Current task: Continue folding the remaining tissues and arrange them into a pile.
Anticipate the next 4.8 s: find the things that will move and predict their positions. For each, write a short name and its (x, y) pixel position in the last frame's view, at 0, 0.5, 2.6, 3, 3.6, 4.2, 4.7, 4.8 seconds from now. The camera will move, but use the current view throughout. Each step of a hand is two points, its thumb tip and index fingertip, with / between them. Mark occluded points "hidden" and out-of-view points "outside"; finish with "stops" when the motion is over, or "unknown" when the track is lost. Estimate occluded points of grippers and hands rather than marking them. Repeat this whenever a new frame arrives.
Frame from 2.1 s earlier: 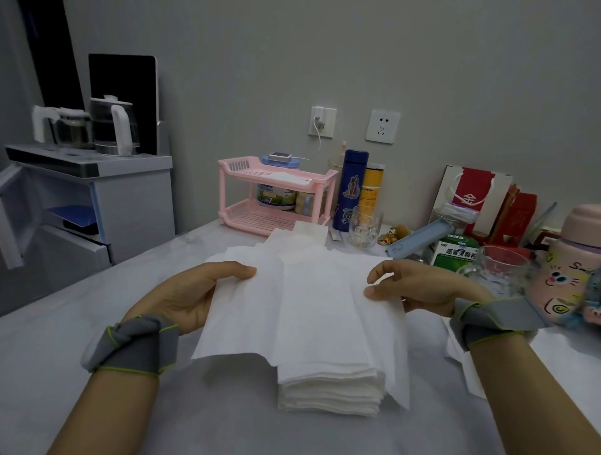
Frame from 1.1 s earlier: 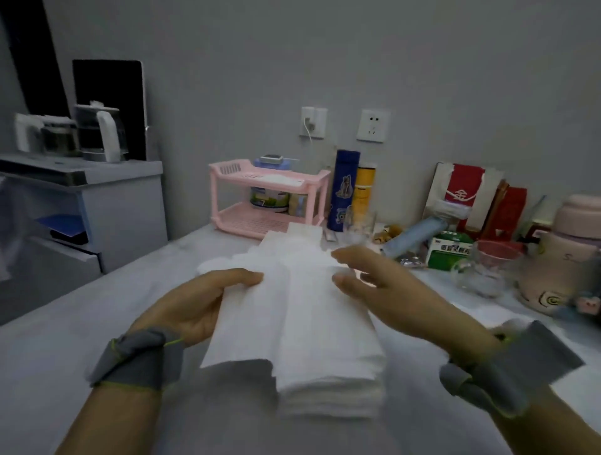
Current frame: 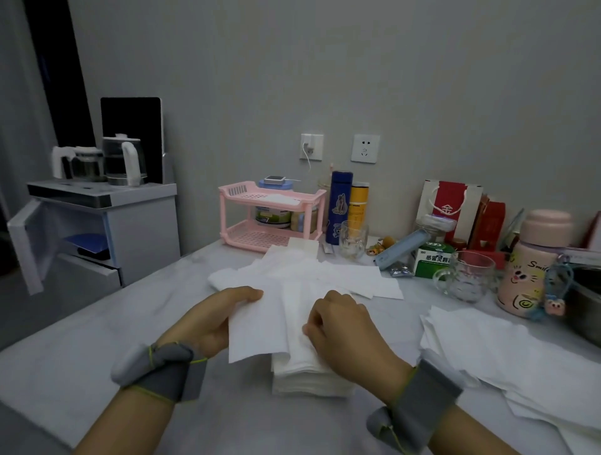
white tissue: (260, 321) (253, 319) hidden hidden (247, 314) (249, 316) (249, 306) (249, 304)
white tissue: hidden hidden (364, 278) (362, 260) (366, 306) (391, 306) (378, 252) (358, 261)
right hand: (303, 313)/(311, 316) (288, 307)/(291, 310) (363, 282)/(362, 283) (390, 261)/(383, 258) (368, 311)/(374, 312) (413, 273)/(408, 282) (390, 228)/(380, 230) (378, 233)/(370, 233)

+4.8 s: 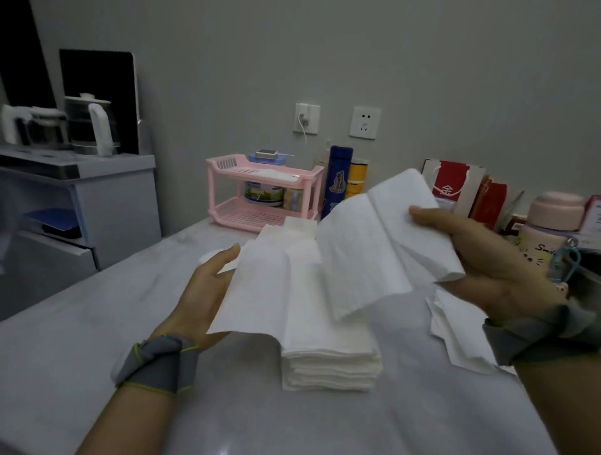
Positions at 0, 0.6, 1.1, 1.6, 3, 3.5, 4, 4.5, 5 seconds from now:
white tissue: (258, 293) (265, 288) (325, 302) (329, 314) (329, 314) (329, 314) hidden hidden hidden
white tissue: (385, 244) (357, 288) (383, 351) (383, 351) (383, 351) (383, 351) (383, 351) (379, 331) (390, 339)
white tissue: hidden hidden hidden (463, 324) (316, 219) (285, 263) (282, 306) (288, 302) (296, 302)
left hand: (242, 249)/(271, 261) (242, 242)/(284, 256) (244, 234)/(295, 263) (251, 255)/(268, 264) (242, 239)/(275, 253) (253, 257)/(267, 249) (273, 296)/(276, 280) (266, 285)/(280, 273) (266, 279)/(281, 266)
right hand: (410, 213)/(395, 212) (372, 267)/(372, 271) (409, 241)/(402, 246) (443, 318)/(465, 303) (322, 200)/(308, 193) (308, 234)/(313, 232) (351, 252)/(367, 247) (360, 280)/(350, 308) (360, 297)/(348, 306)

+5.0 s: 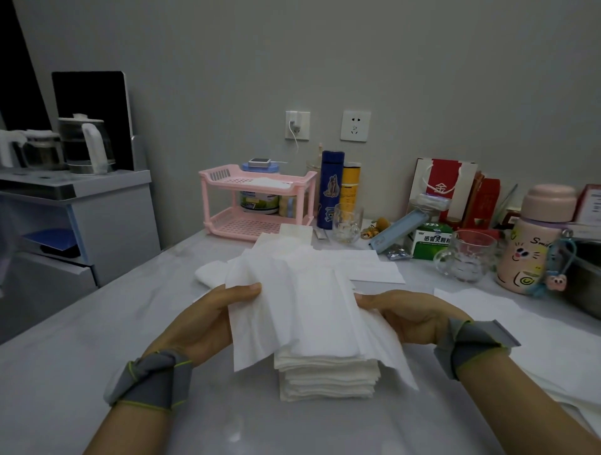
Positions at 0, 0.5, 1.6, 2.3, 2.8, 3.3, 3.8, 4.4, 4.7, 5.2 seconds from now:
white tissue: (387, 342) (375, 288) (319, 312) (319, 312) (319, 312) (319, 312) hidden hidden hidden hidden
white tissue: (289, 311) (279, 309) (250, 329) (247, 325) (246, 327) (244, 323) (246, 318) (266, 302) (290, 306) (338, 314)
white tissue: hidden hidden (465, 328) (438, 249) (420, 263) (329, 282) (309, 295) (377, 368) stops
left hand: (258, 289)/(273, 275) (252, 289)/(263, 276) (249, 279)/(264, 281) (247, 278)/(262, 276) (250, 285)/(267, 277) (250, 286)/(268, 276) (239, 270)/(267, 266) (196, 238)/(282, 263) (211, 241)/(290, 261) (225, 238)/(304, 263)
right hand: (355, 302)/(344, 311) (363, 246)/(355, 247) (436, 313)/(465, 297) (470, 208)/(462, 212) (436, 204)/(442, 198) (333, 309)/(327, 309) (321, 338)/(312, 333) (357, 282)/(348, 296) (432, 276)/(431, 269) (457, 312)/(465, 307)

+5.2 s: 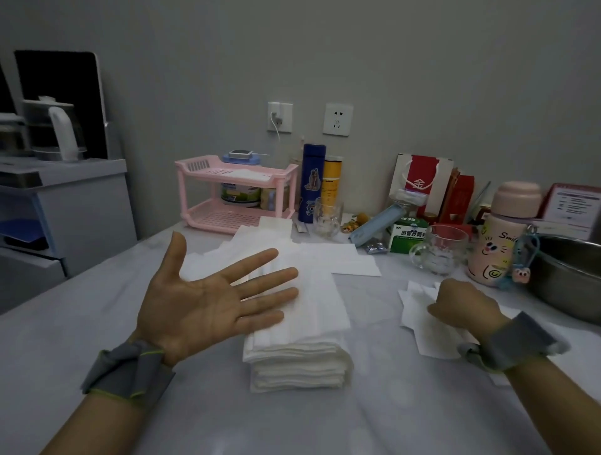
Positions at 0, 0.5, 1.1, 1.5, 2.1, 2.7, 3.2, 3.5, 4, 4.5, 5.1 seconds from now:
white tissue: (305, 305) (283, 317) (283, 317) (283, 317) (283, 317) hidden hidden hidden hidden hidden hidden
white tissue: (346, 356) (346, 356) (346, 356) (346, 356) (346, 356) (346, 356) (344, 330) (357, 334) (369, 287) (301, 297) (302, 301)
white tissue: (434, 324) (382, 214) (244, 243) (226, 269) (259, 267) (265, 302) (269, 306) (269, 303) (263, 300) (228, 305) (228, 310)
left hand: (193, 228)/(277, 254) (207, 238)/(244, 239) (190, 237)/(224, 228) (197, 235)/(217, 225) (190, 253)/(206, 254) (213, 267)/(235, 264) (227, 275)/(251, 271) (229, 285)/(252, 275) (223, 284)/(243, 275) (216, 273)/(237, 268) (220, 275)/(237, 267)
right hand: (429, 303)/(437, 299) (394, 198)/(385, 200) (262, 211)/(258, 224) (181, 223)/(199, 236) (292, 239)/(303, 241) (335, 269)/(338, 297) (320, 287)/(315, 301) (326, 287)/(323, 290) (354, 248)/(344, 254) (329, 240)/(311, 241) (434, 310)/(435, 302)

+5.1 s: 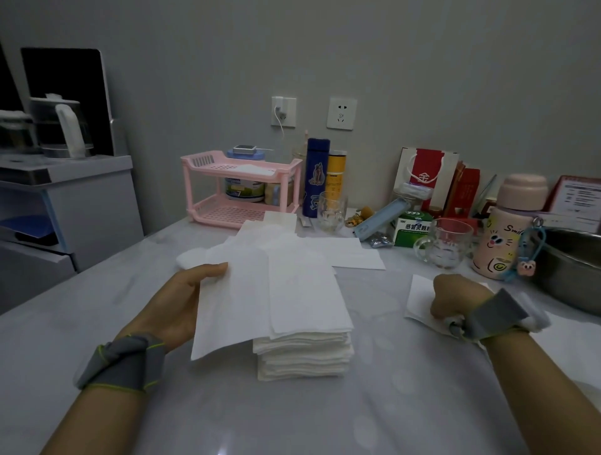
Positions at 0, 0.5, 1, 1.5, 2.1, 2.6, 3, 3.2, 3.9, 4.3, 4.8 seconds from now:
white tissue: (235, 302) (237, 301) (238, 300) (240, 302) (240, 306) (241, 284) (300, 283) (304, 299) (304, 299) (304, 299) hidden
white tissue: (432, 300) (435, 253) (374, 230) (343, 258) (295, 320) (306, 308) (355, 347) stops
white tissue: hidden hidden hidden hidden hidden hidden hidden (434, 305) (427, 310) (404, 238) (391, 190)
left hand: (227, 267)/(243, 260) (228, 267)/(246, 260) (228, 269)/(247, 262) (229, 268)/(247, 260) (230, 268)/(249, 262) (192, 230)/(252, 251) (213, 235)/(283, 267) (211, 234)/(252, 253) (210, 253)/(230, 255) (209, 245)/(227, 243) (360, 209)/(391, 251)
right hand: (438, 302)/(439, 295) (440, 220)/(436, 225) (416, 186)/(398, 176) (317, 239)/(311, 237) (285, 299)/(274, 295) (297, 302)/(283, 308) (344, 249)/(333, 243) (410, 246)/(410, 239) (410, 286)/(411, 292) (436, 202)/(435, 180) (416, 169)/(397, 130)

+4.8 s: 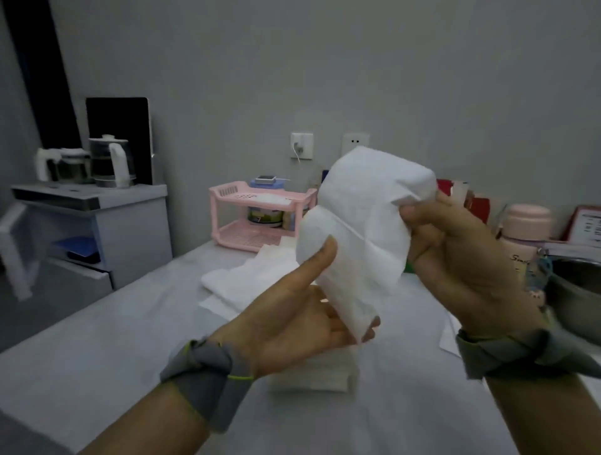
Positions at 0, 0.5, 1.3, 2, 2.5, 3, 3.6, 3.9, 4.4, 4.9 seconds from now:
white tissue: (352, 363) (352, 363) (352, 363) (368, 299) (314, 322) (319, 312) stops
white tissue: (362, 230) (295, 280) (292, 311) (291, 308) (251, 310) (257, 320) stops
white tissue: hidden hidden hidden hidden hidden (461, 336) (448, 293) (408, 280) (379, 317) (389, 313)
left hand: (343, 243)/(378, 277) (282, 282)/(280, 277) (288, 299)/(269, 299) (297, 311)/(262, 309) (254, 273)/(254, 297) (249, 286)/(259, 295) (259, 304)/(274, 301) stops
right hand: (394, 210)/(381, 177) (325, 303)/(345, 313) (338, 305)/(348, 330) (352, 258)/(351, 263) (301, 293)/(295, 293) (440, 317)/(463, 321) (460, 281)/(460, 287) (430, 271)/(424, 277) (378, 321)/(390, 330) (404, 288)/(401, 290)

